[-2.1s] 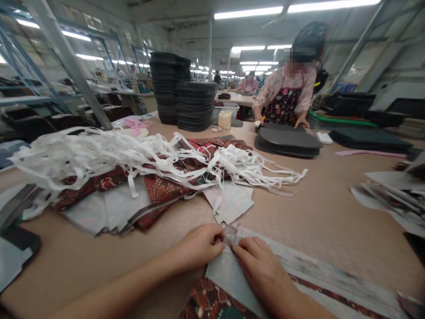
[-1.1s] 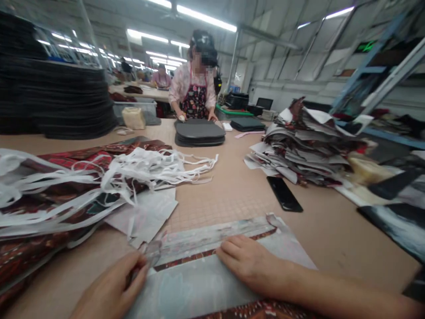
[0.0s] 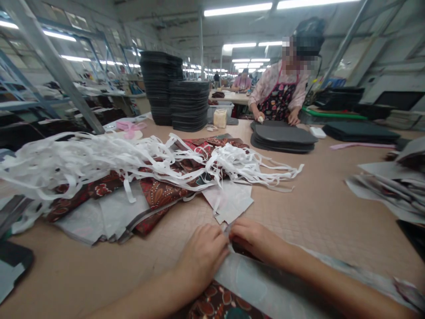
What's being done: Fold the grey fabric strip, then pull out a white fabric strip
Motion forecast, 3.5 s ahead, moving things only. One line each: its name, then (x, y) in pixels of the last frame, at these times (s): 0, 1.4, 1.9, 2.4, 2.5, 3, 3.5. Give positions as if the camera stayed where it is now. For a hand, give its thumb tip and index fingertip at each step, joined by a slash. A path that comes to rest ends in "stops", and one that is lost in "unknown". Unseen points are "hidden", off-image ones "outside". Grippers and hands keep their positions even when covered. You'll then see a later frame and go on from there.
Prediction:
grey fabric strip with patterned panel: (286, 284) (323, 288) (319, 283) (320, 283) (319, 282) stops
left hand: (223, 248)/(225, 247) (289, 269)/(305, 279) (397, 308)/(400, 311) (399, 310)/(414, 312) (399, 311)/(415, 313) (383, 300)/(404, 303) (400, 309)/(411, 312)
right hand: (233, 237)/(232, 245) outside/(408, 314) outside outside outside outside outside

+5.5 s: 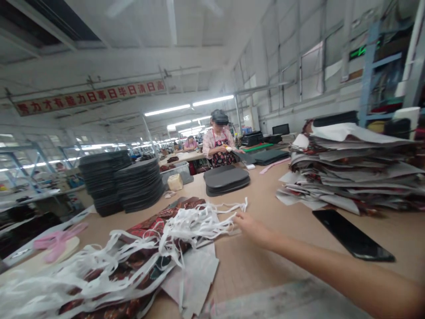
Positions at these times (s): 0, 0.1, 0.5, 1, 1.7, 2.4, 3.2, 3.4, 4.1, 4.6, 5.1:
white fabric strip: hidden hidden (241, 222) (266, 217) (281, 210) (276, 196) (282, 192) (285, 191) (288, 187) (293, 196) (288, 198)
right hand: (242, 229)/(231, 226) (233, 225)/(225, 223) (256, 218)/(254, 220) (283, 199)/(284, 203) (290, 181)/(289, 186) (297, 176)/(292, 180) (279, 191)/(275, 192) (283, 186)/(277, 190) (316, 166)/(309, 169) (301, 173)/(295, 178) (308, 170)/(299, 174)

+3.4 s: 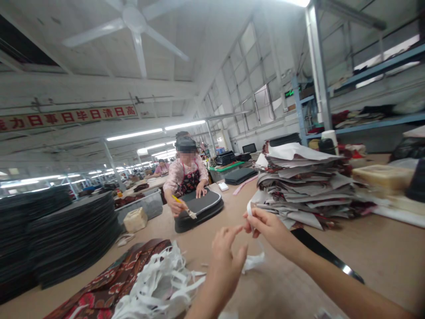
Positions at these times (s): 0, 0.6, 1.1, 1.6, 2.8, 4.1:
white fabric strip: (250, 220) (255, 212) (259, 226) (256, 228) (274, 224) (270, 225)
left hand: (245, 247)/(244, 227) (217, 244)/(218, 248) (246, 253)/(241, 235) (240, 239)/(239, 256) (217, 245)/(213, 235) (140, 219)/(126, 192)
right hand: (247, 216)/(243, 219) (272, 190)/(269, 191) (262, 198)/(258, 202) (266, 194)/(261, 198) (264, 197)/(260, 189) (262, 200)/(257, 202)

